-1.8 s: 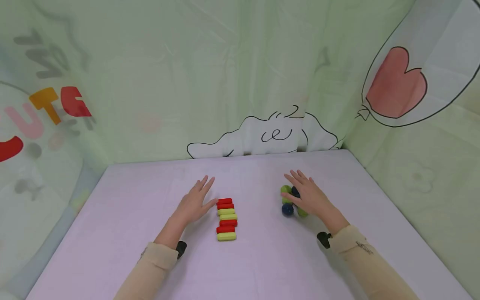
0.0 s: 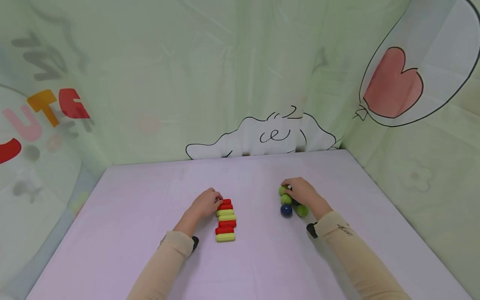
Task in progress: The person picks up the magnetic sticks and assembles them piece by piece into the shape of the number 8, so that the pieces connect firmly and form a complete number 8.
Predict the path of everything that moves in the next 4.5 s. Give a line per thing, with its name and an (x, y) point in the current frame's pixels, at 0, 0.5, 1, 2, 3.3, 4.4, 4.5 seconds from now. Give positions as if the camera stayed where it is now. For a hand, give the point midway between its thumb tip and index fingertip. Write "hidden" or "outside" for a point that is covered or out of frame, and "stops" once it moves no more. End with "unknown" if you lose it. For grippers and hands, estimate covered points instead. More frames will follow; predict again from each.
red magnetic stick: (224, 202) (224, 201) (225, 199) (229, 198) (235, 197) stops
green magnetic ball: (283, 191) (281, 190) (277, 190) (260, 190) (246, 192) (243, 189) (243, 189)
left hand: (233, 202) (233, 201) (235, 200) (239, 197) (245, 196) stops
right hand: (294, 188) (291, 187) (286, 186) (271, 187) (258, 189) stops

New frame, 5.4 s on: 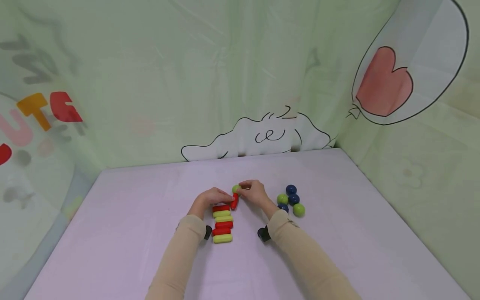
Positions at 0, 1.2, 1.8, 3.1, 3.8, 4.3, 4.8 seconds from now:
blue magnetic ball: (283, 208) (283, 208) (283, 208) (280, 212) (270, 216) (260, 218) (254, 217)
right hand: (249, 188) (267, 192) (286, 202) (290, 211) (282, 216) (271, 216) (264, 215)

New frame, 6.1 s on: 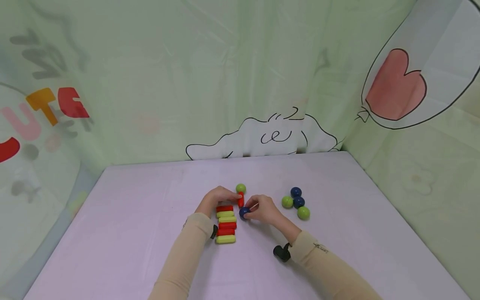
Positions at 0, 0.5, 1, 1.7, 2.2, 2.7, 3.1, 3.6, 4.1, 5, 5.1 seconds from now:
red magnetic stick: (225, 208) (225, 208) (225, 208) (225, 208) (225, 208) (225, 208) (224, 209) (224, 210) (226, 209) (240, 199) (243, 198)
right hand: (256, 211) (254, 210) (253, 209) (249, 206) (243, 208) (240, 207) (240, 207) (240, 208) (240, 207) (256, 200) (258, 199)

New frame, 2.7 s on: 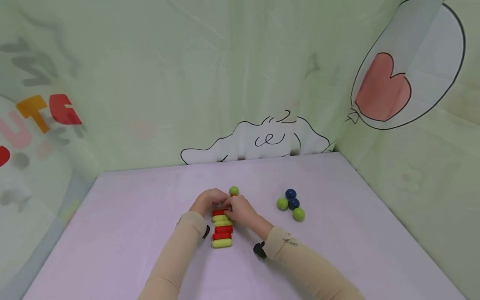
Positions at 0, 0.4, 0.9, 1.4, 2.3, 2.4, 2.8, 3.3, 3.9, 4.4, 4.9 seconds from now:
red magnetic stick: (220, 212) (220, 212) (220, 213) (221, 212) (236, 202) (238, 201) (245, 193) stops
right hand: (236, 210) (236, 210) (235, 211) (236, 210) (251, 202) (253, 201) (260, 193) (263, 189) (261, 189) (263, 189) (267, 189)

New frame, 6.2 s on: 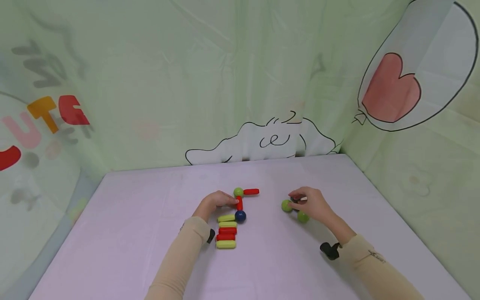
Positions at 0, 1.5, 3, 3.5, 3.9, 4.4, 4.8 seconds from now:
green magnetic ball: (303, 217) (303, 216) (268, 196) (266, 194) stops
right hand: (300, 201) (313, 215) (279, 195) (276, 191) (274, 190) (274, 189) (269, 191)

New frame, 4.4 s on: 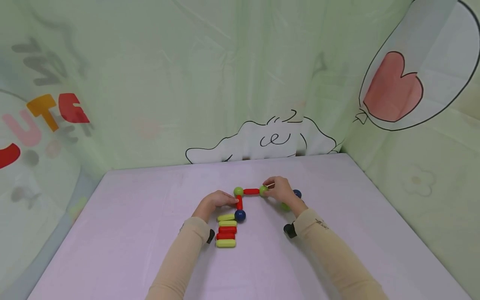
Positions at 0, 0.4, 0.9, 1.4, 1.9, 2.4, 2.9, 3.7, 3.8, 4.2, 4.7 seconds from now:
yellow magnetic stick: (226, 217) (226, 217) (226, 217) (226, 217) (228, 214) (239, 210) (247, 209) (252, 208) stops
right hand: (274, 189) (269, 190) (253, 209) (248, 215) (250, 216) (254, 214) (259, 214) (279, 203) (283, 202) (294, 201) (296, 204)

